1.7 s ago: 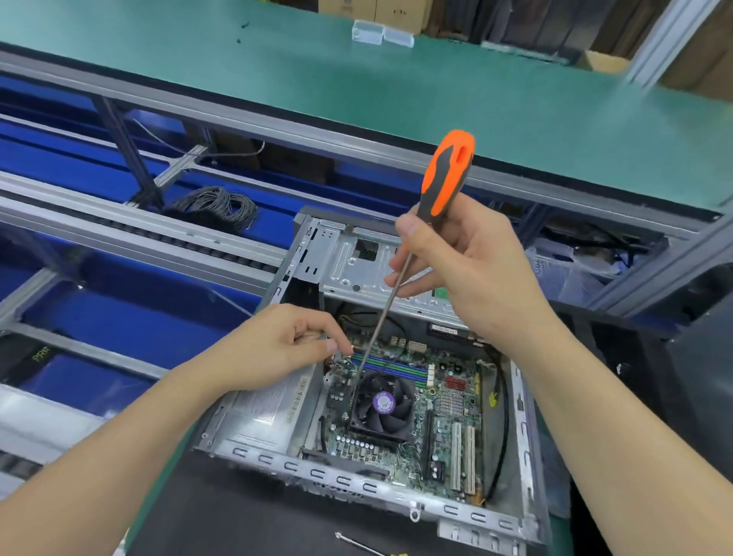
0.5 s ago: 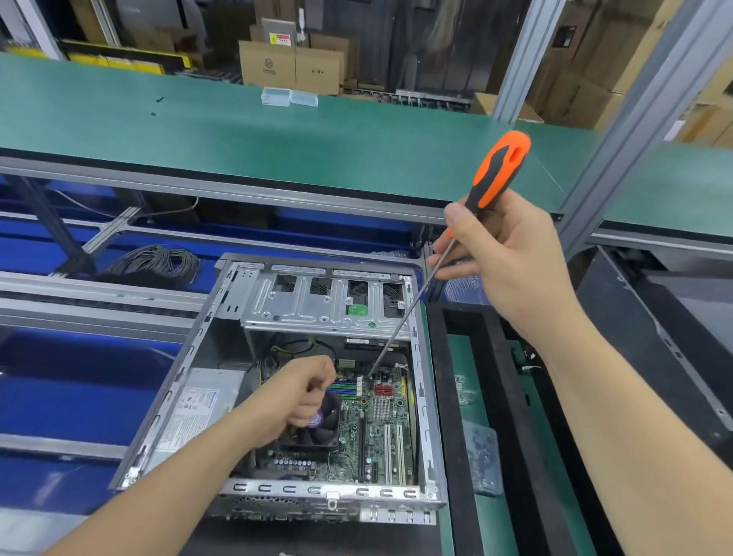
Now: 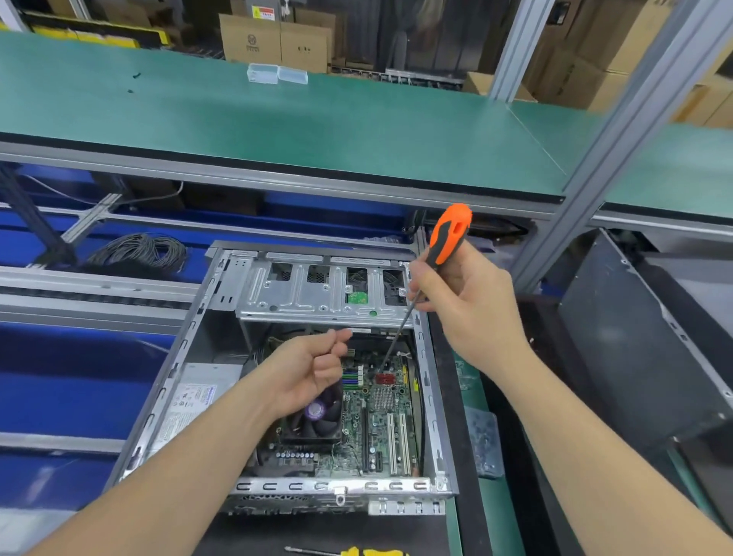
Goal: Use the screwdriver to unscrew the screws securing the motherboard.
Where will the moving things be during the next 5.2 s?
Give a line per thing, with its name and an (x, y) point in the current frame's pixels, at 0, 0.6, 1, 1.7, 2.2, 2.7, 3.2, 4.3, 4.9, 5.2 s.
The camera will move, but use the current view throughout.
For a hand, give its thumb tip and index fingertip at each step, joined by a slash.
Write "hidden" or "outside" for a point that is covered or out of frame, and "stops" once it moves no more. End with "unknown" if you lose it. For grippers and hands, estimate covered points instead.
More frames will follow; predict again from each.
orange and black screwdriver: (434, 259) (428, 289) (419, 293) (415, 290) (410, 290) (407, 288) (407, 292) (388, 294) (376, 287) (378, 261)
left hand: (338, 340)/(350, 341) (376, 337)/(386, 331) (387, 343)/(389, 342) (385, 340)/(385, 340) (384, 340)/(393, 341) (382, 340)/(389, 346) (383, 343)/(391, 347) (380, 335)/(389, 329) (392, 294)/(380, 312) (396, 300)/(372, 294)
right hand: (417, 262)/(420, 266) (411, 287)/(415, 292) (401, 291)/(406, 295) (397, 290)/(402, 292) (395, 302)/(391, 300) (392, 296)/(390, 294) (392, 301)/(390, 298) (395, 275)/(375, 278) (352, 256)/(352, 253) (340, 249)/(403, 259)

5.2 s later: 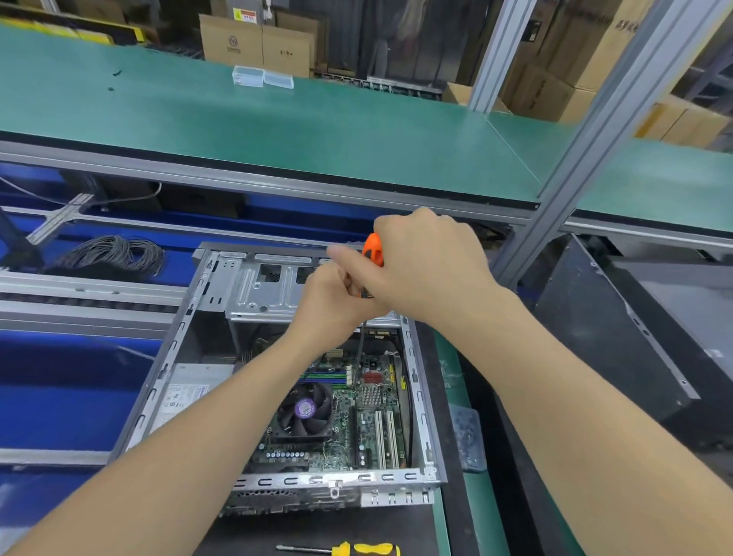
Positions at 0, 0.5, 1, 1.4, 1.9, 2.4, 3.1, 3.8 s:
orange and black screwdriver: (370, 261) (383, 290) (383, 268) (381, 287) (381, 275) (395, 294) (382, 303) (374, 285)
left hand: (387, 299)/(363, 294) (385, 298)/(381, 305) (404, 313)/(368, 308) (397, 310)/(383, 306) (389, 313)/(360, 304) (389, 306)/(390, 307) (402, 310)/(389, 292) (387, 315)/(375, 322)
right hand: (336, 249)/(395, 259) (402, 276)/(372, 298) (344, 250)/(398, 255) (385, 285)/(371, 287) (351, 261)/(377, 260) (401, 284)/(377, 299) (373, 259)/(383, 264) (361, 297)/(358, 265)

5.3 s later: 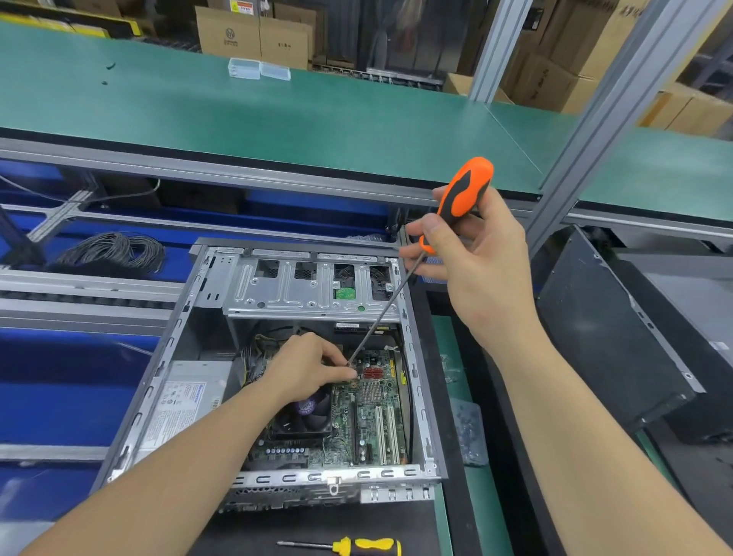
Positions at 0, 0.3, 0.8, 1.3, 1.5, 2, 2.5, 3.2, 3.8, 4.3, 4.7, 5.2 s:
orange and black screwdriver: (435, 232) (439, 234) (416, 263) (414, 274) (422, 275) (408, 282) (422, 298) (419, 276) (423, 262) (431, 284) (424, 281) (424, 269)
left hand: (357, 372)/(347, 373) (324, 348)/(329, 357) (370, 332)/(381, 317) (385, 322)/(395, 320) (403, 326)/(406, 324) (402, 324)/(419, 326) (421, 332)/(417, 334) (423, 303)/(400, 307) (437, 305)/(417, 298) (434, 308)/(408, 313) (417, 311)/(405, 308) (449, 314)/(433, 297)
right hand: (431, 219)/(440, 216) (425, 232)/(438, 230) (401, 263)/(417, 261) (399, 271)/(414, 269) (403, 271)/(420, 270) (399, 292)/(400, 280) (398, 238)/(450, 263) (424, 282)/(412, 289) (391, 242)/(436, 255) (432, 285)/(416, 299) (402, 286)/(398, 285) (407, 270)/(423, 264)

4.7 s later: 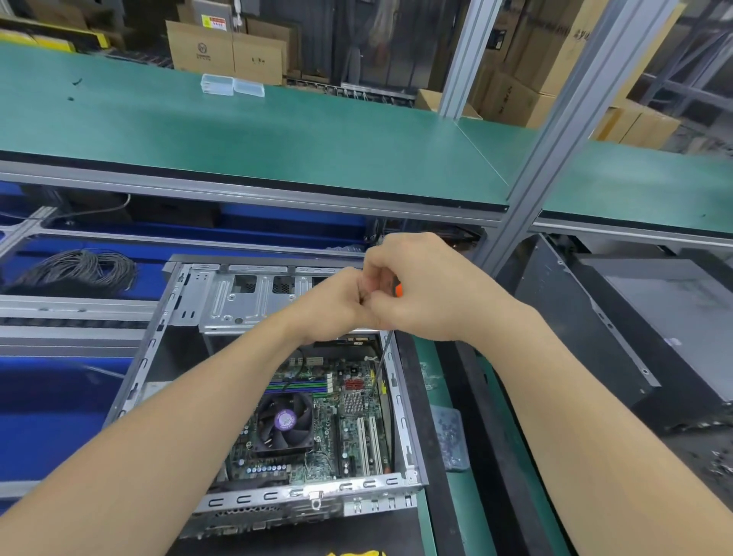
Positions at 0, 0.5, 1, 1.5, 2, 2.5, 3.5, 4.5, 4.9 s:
orange and black screwdriver: (399, 292) (398, 281) (395, 300) (390, 282) (396, 291) (381, 290) (414, 237) (350, 307) (345, 326)
left hand: (393, 321)/(381, 319) (424, 324)/(408, 307) (394, 328)/(380, 323) (412, 322)/(396, 317) (400, 333)/(379, 326) (361, 342)/(341, 341) (367, 383)/(360, 375) (345, 349)/(357, 365) (347, 358)/(348, 383)
right hand: (377, 298)/(373, 297) (381, 283)/(396, 276) (381, 310)/(367, 310) (378, 273)/(381, 270) (375, 302)/(373, 280) (370, 291)/(386, 266) (409, 227)/(415, 205) (339, 293)/(349, 270) (334, 307)/(344, 283)

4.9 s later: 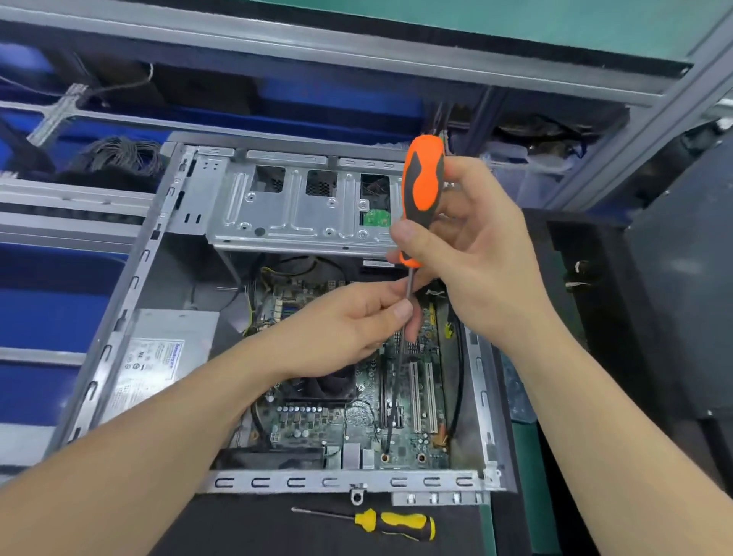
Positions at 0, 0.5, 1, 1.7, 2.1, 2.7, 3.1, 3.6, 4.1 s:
orange and black screwdriver: (412, 254) (419, 265) (421, 268) (422, 337) (440, 372) (501, 431) (531, 391) (486, 391) (527, 438)
left hand: (410, 302)/(409, 335) (413, 312)/(405, 347) (416, 312)/(409, 346) (401, 385)/(391, 386) (430, 390)/(433, 421) (478, 440)/(472, 460) (514, 406)/(436, 408) (543, 436)/(542, 426) (498, 406)/(493, 460)
right hand: (398, 223)/(418, 184) (408, 234)/(424, 195) (409, 235)/(427, 193) (428, 322)/(389, 262) (430, 347)/(433, 304) (592, 392)/(590, 479) (505, 439)/(492, 409) (459, 326)/(514, 320) (600, 419)/(528, 470)

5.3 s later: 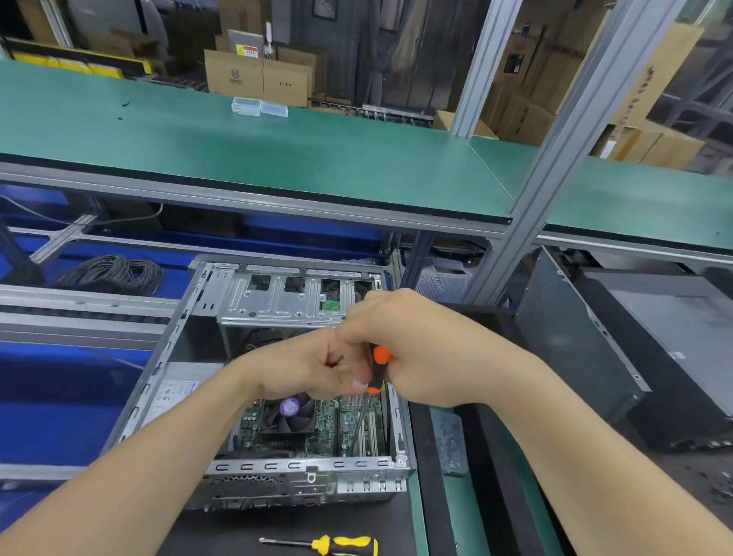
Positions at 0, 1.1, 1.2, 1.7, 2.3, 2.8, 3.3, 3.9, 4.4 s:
orange and black screwdriver: (377, 377) (364, 381) (364, 370) (362, 351) (350, 338) (335, 342) (336, 313) (376, 255) (397, 253)
left hand: (372, 379)/(354, 388) (358, 380)/(339, 384) (355, 387)/(326, 373) (365, 385)/(331, 381) (367, 390)/(348, 372) (354, 393)/(326, 382) (325, 393)/(334, 394) (343, 426)/(341, 414) (305, 379)/(290, 374)
right hand: (397, 363)/(370, 376) (382, 366)/(343, 380) (363, 378)/(338, 370) (348, 361)/(348, 362) (333, 350)/(340, 319) (322, 354)/(323, 343) (341, 317)/(327, 305) (378, 260)/(367, 250) (398, 257)/(388, 248)

